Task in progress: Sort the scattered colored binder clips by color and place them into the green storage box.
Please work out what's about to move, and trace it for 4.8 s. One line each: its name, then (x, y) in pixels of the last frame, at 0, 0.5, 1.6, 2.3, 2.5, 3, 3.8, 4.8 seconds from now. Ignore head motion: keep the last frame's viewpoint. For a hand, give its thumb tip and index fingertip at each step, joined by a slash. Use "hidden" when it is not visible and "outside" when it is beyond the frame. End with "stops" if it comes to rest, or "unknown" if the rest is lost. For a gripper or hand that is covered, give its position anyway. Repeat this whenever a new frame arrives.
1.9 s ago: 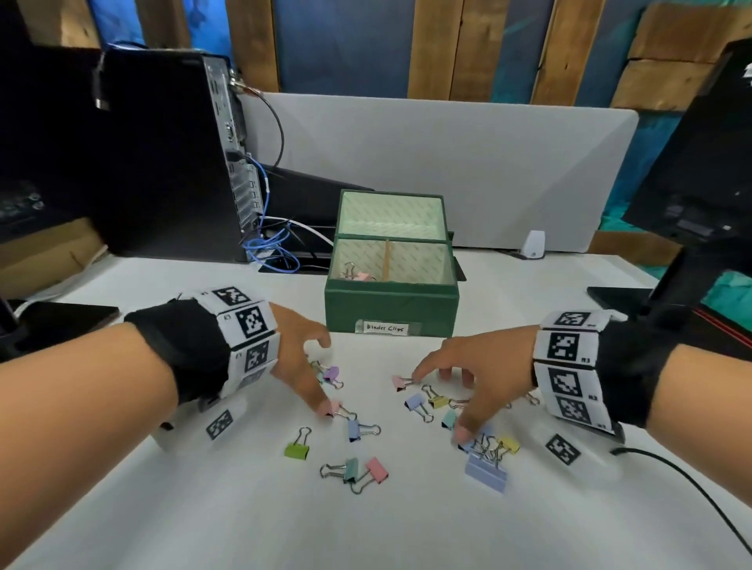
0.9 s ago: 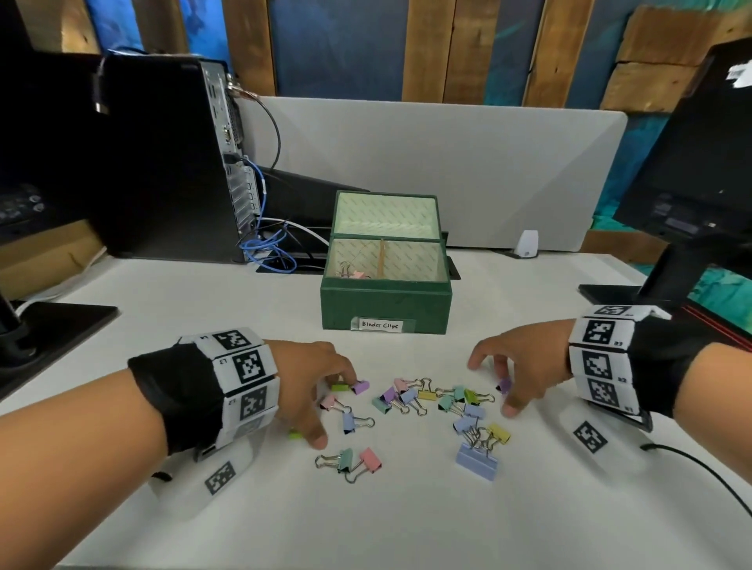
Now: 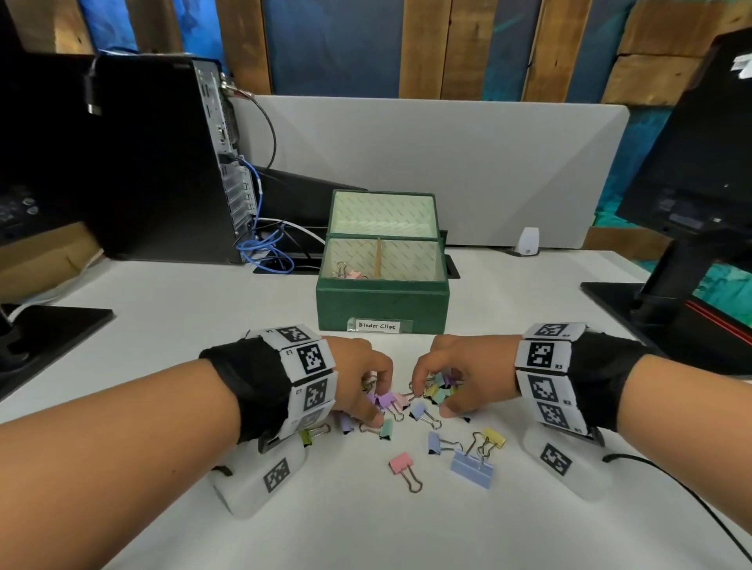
teal binder clip: (384, 429) hidden (379, 413) stops
small blue binder clip: (345, 423) (340, 411) (340, 411) (340, 411) (340, 411) (340, 411) (367, 396) hidden
purple binder clip: (383, 400) (392, 394) (385, 383) (398, 246) (426, 272) hidden hidden hidden
olive green binder clip: hidden hidden (489, 397) (489, 397) (489, 397) (489, 397) (473, 393) hidden
small blue binder clip: (491, 418) (491, 418) (491, 418) (491, 418) (491, 418) (491, 418) (481, 402) (442, 261)
mint binder clip: (438, 382) (451, 380) (442, 308) hidden hidden hidden hidden hidden
left hand: (388, 423)/(386, 395) (389, 414)/(403, 395) (379, 399)/(390, 382) (395, 267)/(400, 247) (421, 258)/(421, 238) (375, 352)/(384, 328) (380, 435)/(401, 401) (369, 414)/(374, 395)
right hand: (433, 411)/(408, 391) (448, 406)/(423, 386) (432, 314)/(427, 311) (429, 266)/(419, 262) (453, 284)/(449, 280) (485, 394)/(465, 378) (472, 411)/(457, 398) (436, 261)/(424, 261)

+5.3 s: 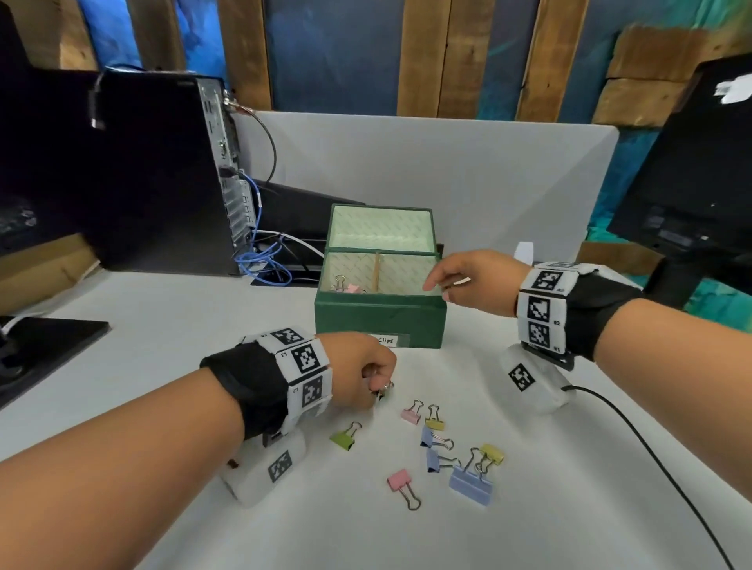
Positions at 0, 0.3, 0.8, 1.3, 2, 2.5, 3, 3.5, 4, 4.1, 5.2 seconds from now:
pink binder clip: (401, 482) (401, 482) (401, 482) (401, 482) (401, 482) (401, 482) (401, 482) (401, 482) (401, 482) (401, 482) (395, 449)
lime green binder clip: (344, 438) (344, 438) (344, 438) (360, 437) hidden hidden hidden hidden hidden hidden hidden
small lime green binder clip: hidden (379, 390) (379, 390) (378, 391) (382, 395) (380, 406) (379, 391) (373, 313) (405, 260) hidden hidden
yellow binder clip: (491, 454) (491, 454) (488, 454) (464, 430) (454, 419) (450, 416) (450, 423) (435, 263) hidden hidden hidden
small blue binder clip: (428, 436) (428, 436) (428, 436) (428, 436) (428, 436) (428, 436) (428, 436) (428, 436) (428, 436) (428, 436) (444, 412)
small blue binder clip: (434, 461) (434, 461) (434, 461) (434, 461) (434, 461) (434, 461) (434, 461) (434, 461) (434, 461) (434, 461) (399, 437)
left hand: (368, 393)/(373, 385) (399, 298)/(402, 290) (417, 280)/(418, 268) (354, 463)/(394, 384) (389, 411)/(407, 386) (383, 412)/(389, 401) (387, 406)/(393, 394) (382, 321)/(385, 311) (413, 262)/(411, 257) (419, 258)/(415, 254) (399, 457)/(421, 449)
right hand: (446, 291)/(423, 291) (485, 433)/(456, 419) (477, 450)/(447, 433) (468, 440)/(414, 412) (451, 433)/(419, 418) (450, 431)/(435, 414) (445, 417)/(437, 416) (435, 258)/(435, 257) (449, 275)/(425, 281) (455, 293)/(439, 298) (439, 411)/(421, 408)

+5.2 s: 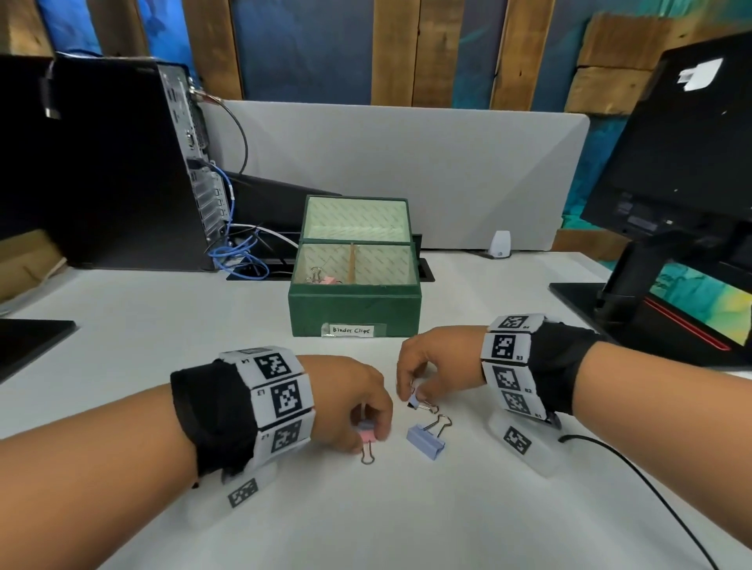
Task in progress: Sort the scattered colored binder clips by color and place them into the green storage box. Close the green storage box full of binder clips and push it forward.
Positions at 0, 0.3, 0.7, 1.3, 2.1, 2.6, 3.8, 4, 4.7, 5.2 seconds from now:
green storage box: (355, 289) (355, 289) (355, 289) (355, 289) (355, 289) (355, 289) (359, 319) (367, 328) (369, 320) (374, 310)
large blue binder clip: (425, 442) (425, 442) (425, 442) (425, 442) (427, 441) (396, 303) (325, 309) (325, 309) hidden hidden
pink binder clip: (367, 437) (362, 424) (357, 421) (353, 414) (382, 252) hidden hidden hidden hidden hidden
small pink binder clip: hidden hidden (426, 379) (385, 256) hidden hidden hidden hidden hidden hidden
small blue binder clip: (364, 423) (355, 410) (356, 411) (348, 402) hidden hidden hidden hidden hidden hidden
left hand: (370, 444)/(393, 436) (367, 434)/(388, 414) (352, 423)/(371, 420) (348, 413)/(366, 410) (380, 258)/(388, 252) (317, 271)/(321, 258) (294, 316)/(295, 285) (299, 324)/(300, 294) (288, 227)/(310, 265) (324, 266)/(321, 261)
right hand: (412, 398)/(395, 396) (412, 406)/(392, 399) (428, 389)/(416, 391) (390, 255)/(370, 250) (436, 457)/(401, 441) (400, 322)/(382, 308) (411, 243)/(415, 254) (407, 232)/(421, 230) (424, 308)/(424, 234) (419, 317)/(410, 253)

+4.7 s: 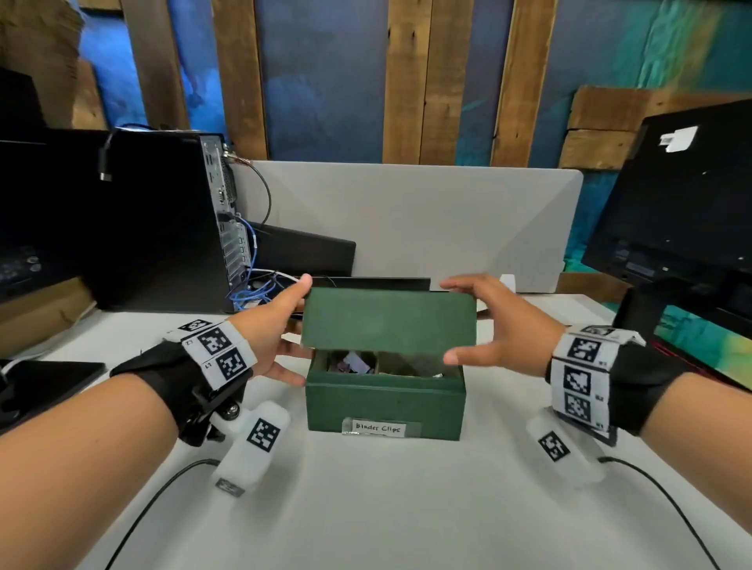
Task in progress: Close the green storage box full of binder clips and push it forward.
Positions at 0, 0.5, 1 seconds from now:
green storage box: (387, 364) (389, 352) (387, 325)
left hand: (314, 279)/(331, 311) (343, 312)/(340, 307) (342, 310)/(340, 295)
right hand: (440, 354)/(438, 285) (433, 362)/(424, 300) (430, 351)/(420, 291)

